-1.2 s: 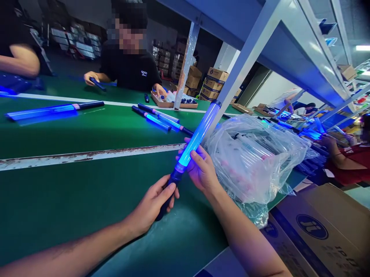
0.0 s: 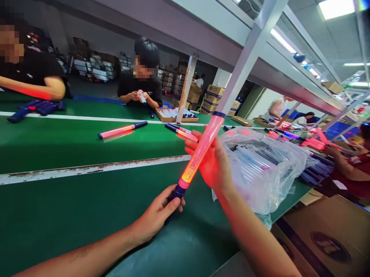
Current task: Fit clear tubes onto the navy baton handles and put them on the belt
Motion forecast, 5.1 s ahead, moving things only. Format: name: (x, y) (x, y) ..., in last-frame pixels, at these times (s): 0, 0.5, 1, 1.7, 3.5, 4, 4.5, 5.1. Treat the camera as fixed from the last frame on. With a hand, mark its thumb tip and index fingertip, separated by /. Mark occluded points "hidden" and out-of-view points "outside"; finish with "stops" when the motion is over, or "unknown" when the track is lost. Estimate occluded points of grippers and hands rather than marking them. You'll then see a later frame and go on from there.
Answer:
navy baton handle: (174, 202) (175, 197) (175, 202) (174, 204) (160, 147) stops
clear tube with navy cap: (201, 151) (202, 153) (202, 153) (196, 163) (187, 135) stops
navy baton handle: hidden hidden hidden hidden (102, 129) (116, 149) (137, 187) (163, 214)
clear tube with navy cap: hidden hidden hidden hidden hidden hidden (287, 132) (196, 158)
left hand: (180, 198)/(184, 191) (191, 188)/(191, 189) (193, 196)/(189, 190) (189, 202)/(189, 198) (109, 128)/(106, 124) (113, 149)/(112, 149) (143, 171)/(148, 167) (173, 194)/(176, 201)
right hand: (216, 145)/(204, 132) (206, 134)/(203, 123) (195, 143)/(196, 127) (186, 160)/(187, 143) unknown

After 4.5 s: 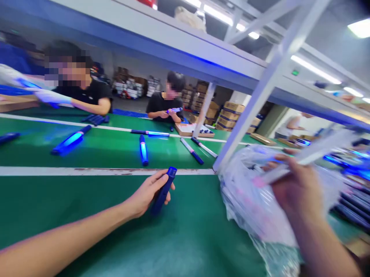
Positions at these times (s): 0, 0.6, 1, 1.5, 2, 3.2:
navy baton handle: (164, 190) (184, 218) (185, 220) (178, 222) (183, 225) (200, 206)
clear tube with navy cap: (304, 158) (215, 172) (216, 174) (206, 174) (208, 183) (223, 164)
left hand: (171, 177)/(173, 174) (192, 202)/(195, 209) (194, 207)/(196, 214) (191, 212)/(194, 221) (108, 145)/(104, 142) (204, 210)/(206, 197)
right hand: (267, 160)/(274, 153) (213, 168)/(213, 162) (214, 170)/(214, 166) (208, 171)/(207, 169) (205, 172)/(204, 172) (214, 170)/(214, 163)

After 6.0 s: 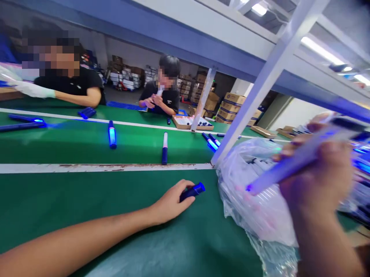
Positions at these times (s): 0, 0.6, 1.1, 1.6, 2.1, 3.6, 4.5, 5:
navy baton handle: (191, 192) (184, 209) (182, 211) (183, 213) (187, 213) (197, 217) (146, 170) (146, 170)
clear tube with navy cap: (301, 158) (224, 165) (222, 166) (225, 167) (227, 166) (233, 185) (153, 148) (153, 148)
navy baton handle: hidden hidden hidden hidden hidden (35, 106) (35, 106) (124, 111)
left hand: (192, 198)/(194, 189) (193, 200)/(196, 203) (193, 200)/(195, 207) (194, 201)/(197, 208) (192, 203)/(195, 213) (202, 217)/(202, 213) (128, 137)/(125, 134) (123, 127)/(120, 124)
right hand: (302, 143)/(304, 138) (238, 149)/(231, 146) (238, 150)/(230, 147) (242, 152)/(230, 149) (241, 153)/(228, 151) (218, 170)/(215, 162) unknown

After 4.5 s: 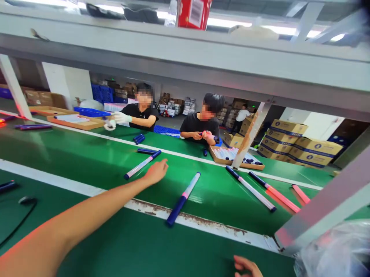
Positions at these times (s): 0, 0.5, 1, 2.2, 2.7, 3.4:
navy baton handle: (147, 152) (162, 152) (200, 183) outside outside outside
clear tube with navy cap: hidden hidden hidden outside (322, 259) (322, 275)
left hand: (169, 169)/(167, 165) (166, 155)/(164, 151) (201, 187)/(197, 179) (235, 275)/outside outside outside

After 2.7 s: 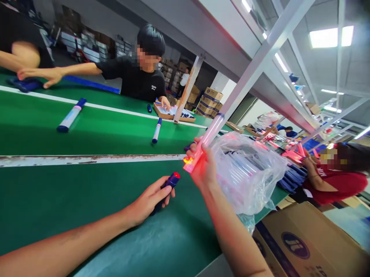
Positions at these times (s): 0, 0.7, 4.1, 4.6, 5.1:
navy baton handle: (165, 192) (175, 187) (189, 145) (189, 145) hidden
clear tube with navy cap: (203, 143) (203, 149) (179, 133) stops
left hand: (174, 186)/(177, 187) (177, 190)/(179, 184) (158, 179)/(155, 177) (157, 184)/(156, 186) (159, 185)/(161, 189)
right hand: (202, 145)/(198, 141) (197, 153)/(194, 153) unknown

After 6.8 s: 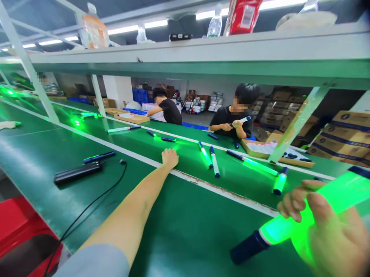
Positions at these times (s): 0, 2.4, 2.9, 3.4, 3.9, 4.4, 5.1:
navy baton handle: (249, 248) (232, 157) (270, 177) (270, 177) (270, 177) (270, 177) hidden
clear tube with navy cap: (312, 206) (244, 142) (263, 159) stops
navy baton handle: hidden (197, 189) (191, 187) (240, 218) (264, 262) (273, 259) (266, 253)
clear tube with navy cap: hidden hidden hidden hidden (342, 221) (358, 224) outside
left hand: (187, 152)/(184, 148) (240, 162)/(236, 160) (204, 191)/(200, 185) (263, 215)/(258, 206) (291, 256)/(291, 273) (293, 264)/(289, 252) (284, 262)/(282, 245)

